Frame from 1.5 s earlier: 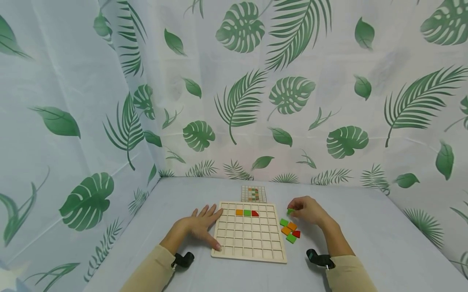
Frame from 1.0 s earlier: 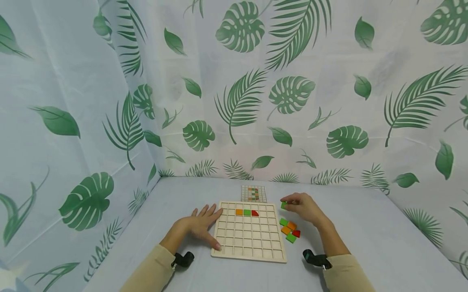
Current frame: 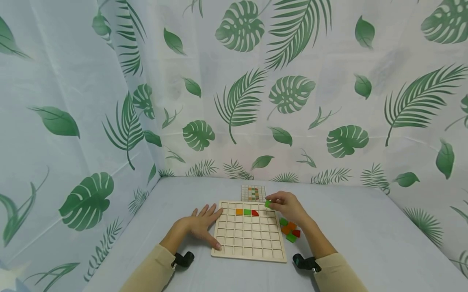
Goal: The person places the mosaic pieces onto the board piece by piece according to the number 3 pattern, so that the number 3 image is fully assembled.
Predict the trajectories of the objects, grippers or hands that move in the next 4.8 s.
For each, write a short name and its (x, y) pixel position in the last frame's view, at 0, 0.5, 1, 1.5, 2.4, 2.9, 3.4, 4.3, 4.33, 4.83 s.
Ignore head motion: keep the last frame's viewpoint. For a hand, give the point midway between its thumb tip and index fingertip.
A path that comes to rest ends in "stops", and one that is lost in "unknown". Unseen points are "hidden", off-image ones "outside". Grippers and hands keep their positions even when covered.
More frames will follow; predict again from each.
green square mosaic tile: (268, 204) (262, 204) (259, 209) (257, 214) (255, 219) stops
right hand: (275, 201) (269, 202) (267, 206) (264, 211) (262, 216) stops

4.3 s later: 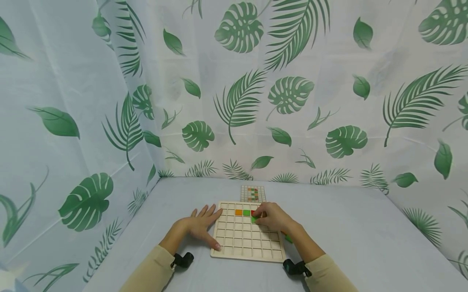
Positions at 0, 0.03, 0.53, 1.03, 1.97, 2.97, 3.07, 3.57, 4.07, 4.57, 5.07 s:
right hand: (261, 218) (261, 218) (261, 219) (266, 211) (276, 209) (293, 219) (294, 221) (298, 225) (297, 226) (298, 226) (293, 219)

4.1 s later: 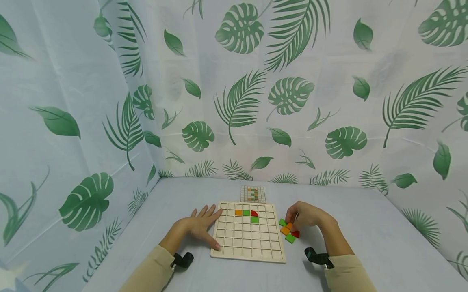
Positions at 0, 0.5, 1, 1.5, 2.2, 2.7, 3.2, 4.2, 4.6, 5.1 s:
orange square mosaic tile: (290, 225) (291, 224) (288, 219) (279, 210) (272, 204) (263, 209) (261, 213) (256, 220) (255, 224) (255, 226)
right hand: (297, 226) (298, 226) (293, 220) (285, 207) (279, 201) (269, 207) (266, 209) (262, 217) (261, 220) (260, 222)

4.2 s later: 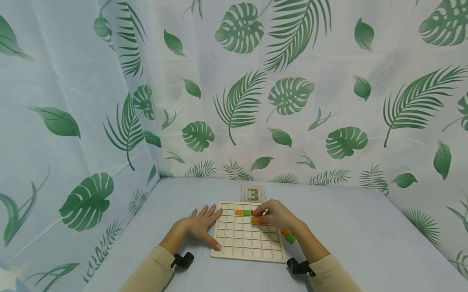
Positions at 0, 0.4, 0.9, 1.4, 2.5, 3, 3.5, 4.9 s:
right hand: (263, 217) (262, 220) (261, 222) (261, 223) (261, 225) (261, 226) (262, 227) (273, 213)

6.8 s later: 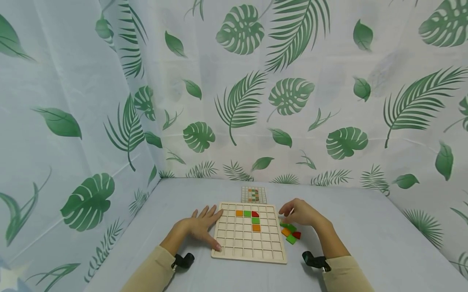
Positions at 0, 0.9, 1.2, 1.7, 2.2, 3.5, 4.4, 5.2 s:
green square mosaic tile: (284, 224) (282, 221) (283, 220) (282, 219) (280, 216) (261, 212) (252, 217) (248, 225)
right hand: (288, 218) (289, 222) (290, 221) (288, 220) (286, 214) (267, 208) (259, 213) (255, 221)

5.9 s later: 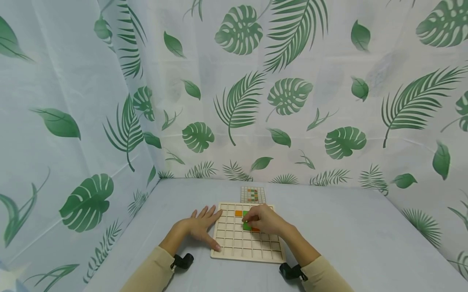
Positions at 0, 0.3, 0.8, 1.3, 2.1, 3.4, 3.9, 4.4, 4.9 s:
right hand: (253, 223) (253, 223) (254, 225) (254, 226) (253, 227) (282, 217) (290, 223) (296, 227) (297, 226)

